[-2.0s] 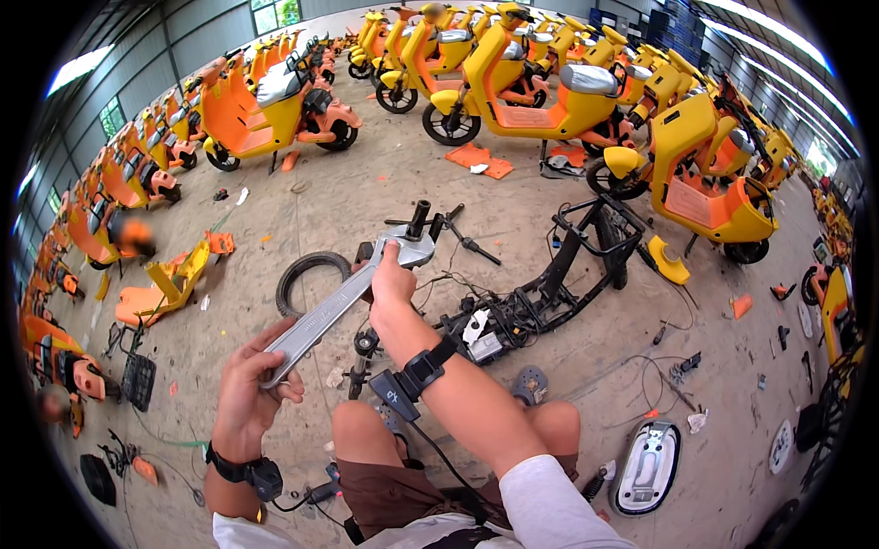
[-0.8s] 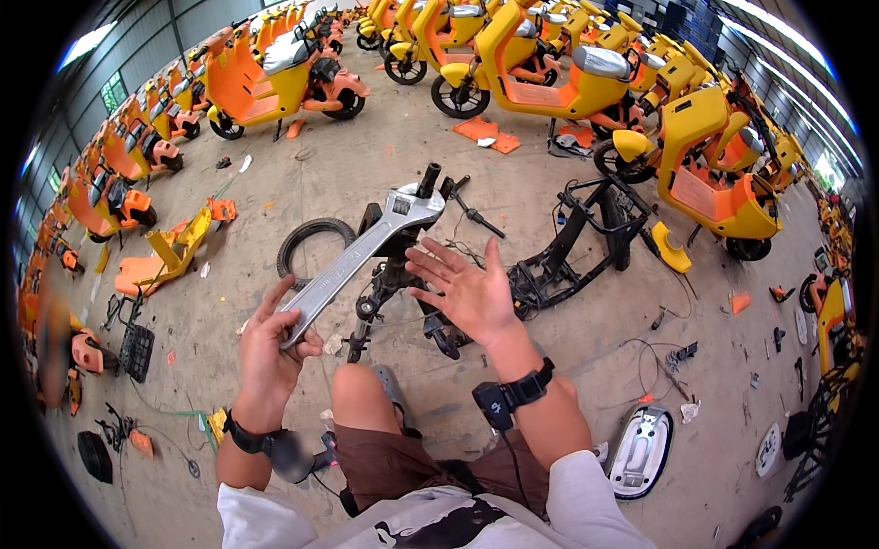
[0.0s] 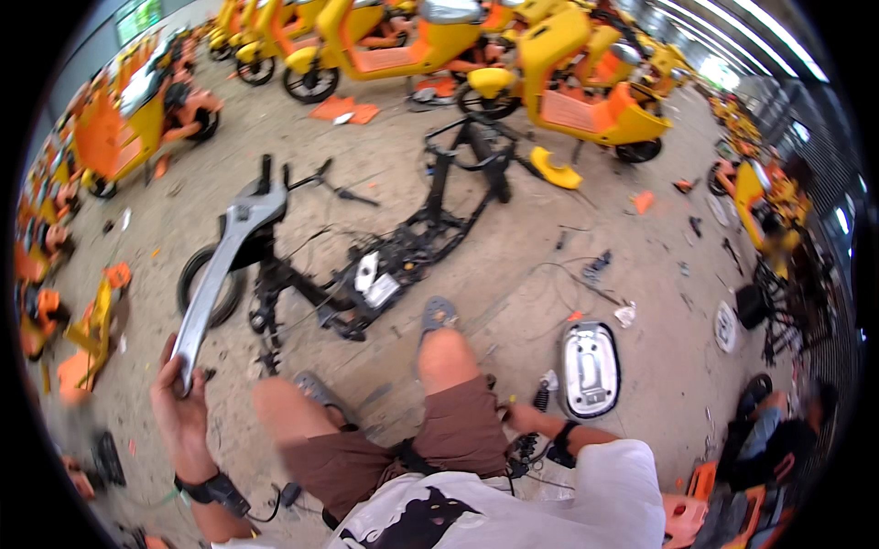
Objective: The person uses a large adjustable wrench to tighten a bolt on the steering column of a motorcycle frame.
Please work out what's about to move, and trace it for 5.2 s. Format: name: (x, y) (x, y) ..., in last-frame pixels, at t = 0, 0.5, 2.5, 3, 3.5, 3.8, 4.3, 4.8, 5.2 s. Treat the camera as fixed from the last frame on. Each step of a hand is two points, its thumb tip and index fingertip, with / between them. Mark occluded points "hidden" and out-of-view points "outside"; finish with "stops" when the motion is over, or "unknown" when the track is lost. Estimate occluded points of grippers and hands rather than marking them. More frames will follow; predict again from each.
large silver adjustable wrench: (214, 274) (209, 267) hidden hidden hidden (205, 281) (233, 296) (230, 290) (215, 288)
left hand: (170, 362)/(168, 340) (166, 344)/(175, 336) unknown
right hand: (506, 419)/(498, 411) (493, 472)/(490, 470) (492, 475)/(481, 481) (481, 491)/(479, 485) (479, 484)/(474, 477) (475, 483)/(474, 472) (506, 444)/(507, 443) (288, 337)/(270, 308) (194, 319)/(189, 305)

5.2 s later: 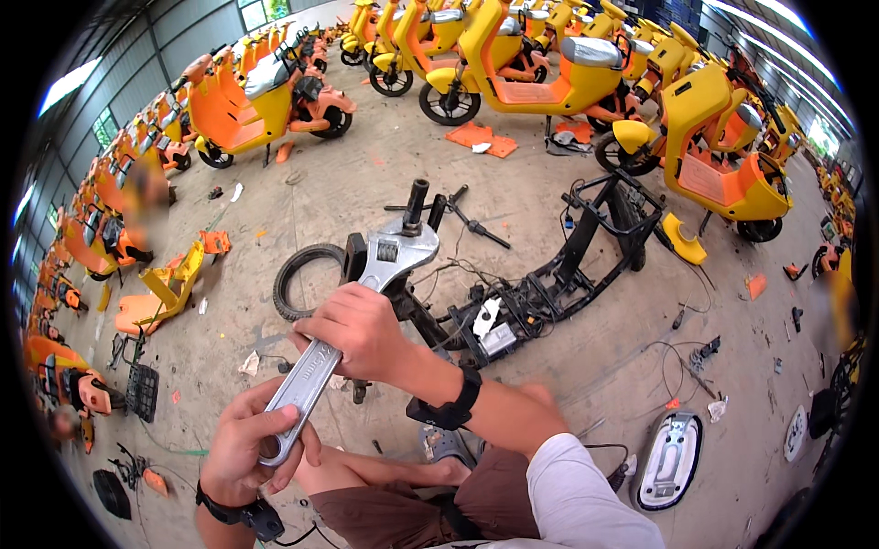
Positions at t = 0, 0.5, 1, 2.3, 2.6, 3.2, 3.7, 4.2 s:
large silver adjustable wrench: (346, 318) (309, 286) (306, 284) (395, 392) (390, 384) (382, 379) (347, 389) (345, 388)
left hand: (290, 408)/(313, 393) (220, 334)/(243, 330) (242, 320)/(243, 331) (391, 478)/(388, 473) (386, 474)/(384, 471) (374, 471)/(372, 472) (359, 471)/(349, 461) (353, 464)/(342, 466)
right hand: (307, 342)/(306, 326) (274, 290)/(282, 282) (265, 289)/(268, 282) (400, 345)/(385, 392) (398, 339)/(381, 388) (382, 337)/(371, 383) (358, 342)/(372, 391) (361, 338)/(376, 390)

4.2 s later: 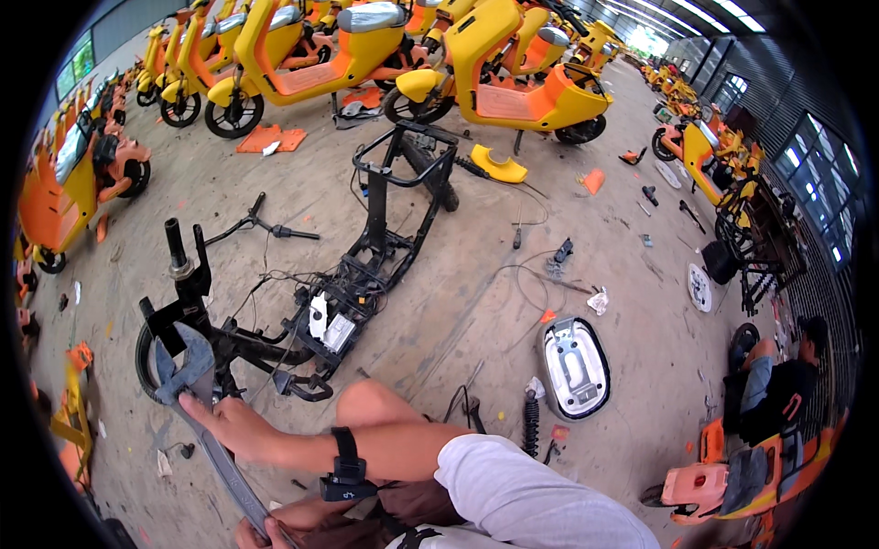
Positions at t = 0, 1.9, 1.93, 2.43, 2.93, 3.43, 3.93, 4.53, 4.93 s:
large silver adjustable wrench: (213, 446) (112, 325) (111, 324) (112, 321) (118, 330) (135, 358) (155, 379) (147, 372) (147, 373)
left hand: (270, 514)/(265, 519) (69, 373)/(65, 386) (69, 369)/(64, 385) (67, 362)/(58, 385) (79, 375)/(69, 410) (113, 412)/(117, 468) (142, 428)/(161, 479) (132, 426)/(145, 473) (132, 427)/(146, 472)
right hand: (189, 395)/(235, 438) (139, 295)/(125, 347) (139, 294)/(125, 345) (133, 296)/(117, 344) (138, 303)/(125, 358) (161, 309)/(146, 368) (179, 312)/(167, 367) (171, 291)/(146, 353) (174, 288)/(151, 348)

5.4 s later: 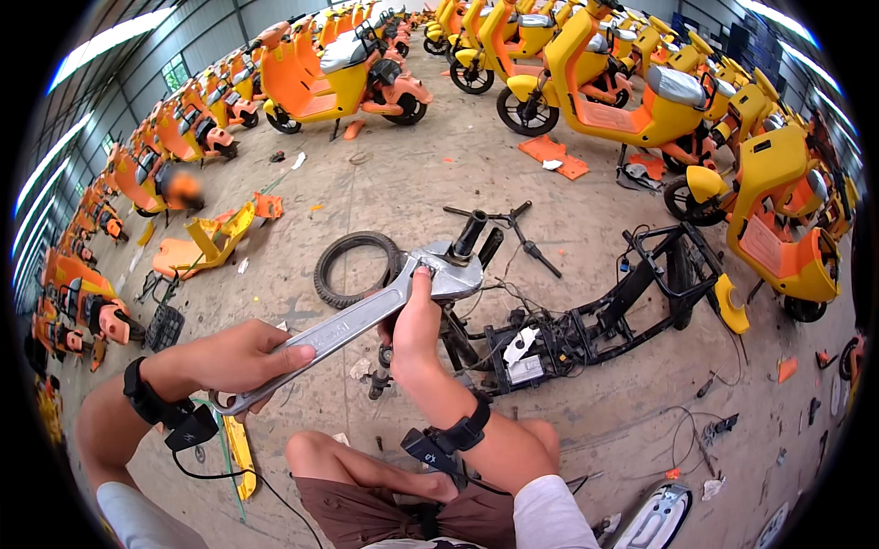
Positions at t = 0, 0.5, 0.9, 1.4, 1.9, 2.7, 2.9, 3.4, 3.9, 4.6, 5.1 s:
large silver adjustable wrench: (360, 318) (372, 324) (391, 333) (406, 353) (401, 347) (341, 302) (359, 298) (360, 301) (360, 296) (363, 296) (404, 340)
left hand: (312, 352)/(284, 385) (345, 355)/(317, 395) (368, 373)/(364, 405) (387, 400)/(403, 408) (377, 388)/(391, 405) (250, 359)/(269, 324) (269, 356)/(257, 324) (255, 308)/(274, 330) (249, 305)/(267, 330) (255, 299)/(267, 327) (346, 379)/(343, 400)
right hand: (428, 266)/(375, 299) (413, 279)/(361, 312) (418, 290)/(373, 318) (431, 348)/(411, 361) (447, 273)/(433, 307) (420, 243)/(389, 280) (436, 243)/(403, 280) (412, 332)/(418, 332) (409, 332)/(425, 305) (452, 401)/(446, 387) (521, 435)/(509, 433)

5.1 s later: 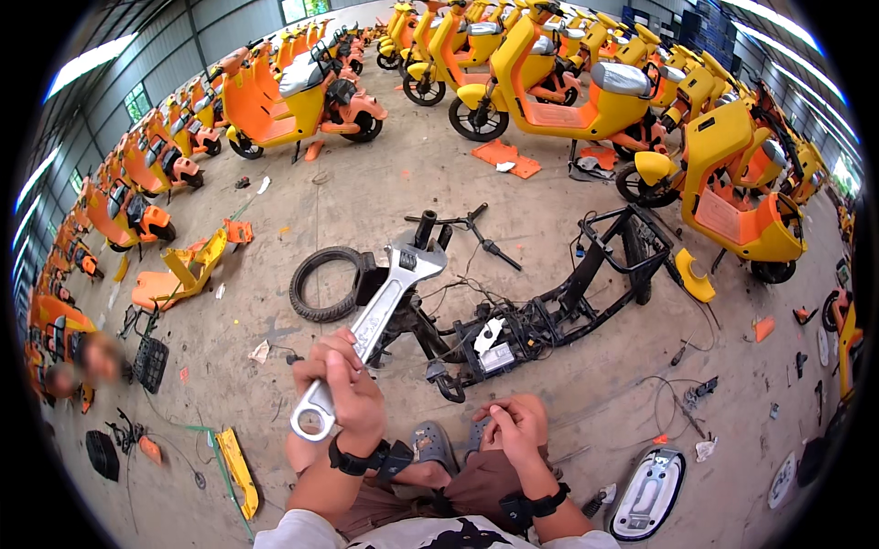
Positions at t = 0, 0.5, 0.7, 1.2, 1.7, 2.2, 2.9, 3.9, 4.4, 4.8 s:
large silver adjustable wrench: (378, 316) (392, 335) (405, 345) (356, 368) (474, 279) (441, 348) (329, 327) (351, 303) (434, 338) (479, 322)
left hand: (333, 353)/(332, 373) (374, 401)/(363, 395) (426, 414)/(402, 406) (307, 416)/(325, 391) (401, 448)/(412, 426) (441, 365)/(445, 351) (294, 410)/(283, 407) (309, 352)/(298, 376) (459, 407)/(472, 416) (536, 363)/(550, 371)
right hand: (496, 407)/(485, 406) (484, 407)/(467, 408) (440, 342)/(405, 347) (367, 336)/(361, 339) (496, 325)/(497, 300) (435, 379)/(449, 354) (337, 308)/(327, 301) (376, 288)/(356, 286) (482, 358)/(467, 344) (530, 371)/(498, 370)

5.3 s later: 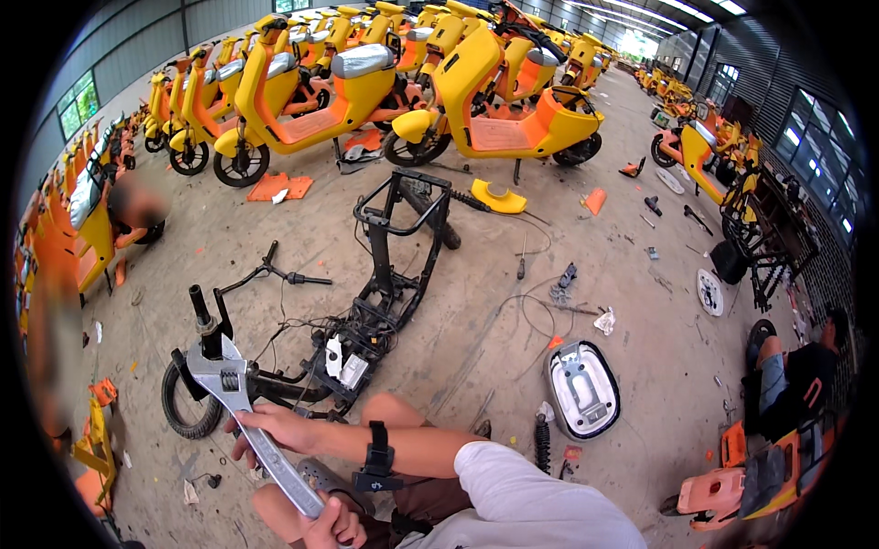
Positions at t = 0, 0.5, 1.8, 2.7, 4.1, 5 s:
large silver adjustable wrench: (255, 432) (166, 448) (156, 395) (217, 411) (145, 412) (138, 390)
left hand: (327, 497)/(329, 526) (176, 524)/(159, 506) (144, 467)/(132, 451) (247, 477)/(235, 460) (118, 460)/(124, 451) (108, 428)/(112, 421)
right hand: (236, 409)/(228, 432) (161, 423)/(158, 432) (163, 365)/(153, 377) (197, 367)/(193, 379) (152, 383)/(156, 405) (151, 369)/(148, 392)

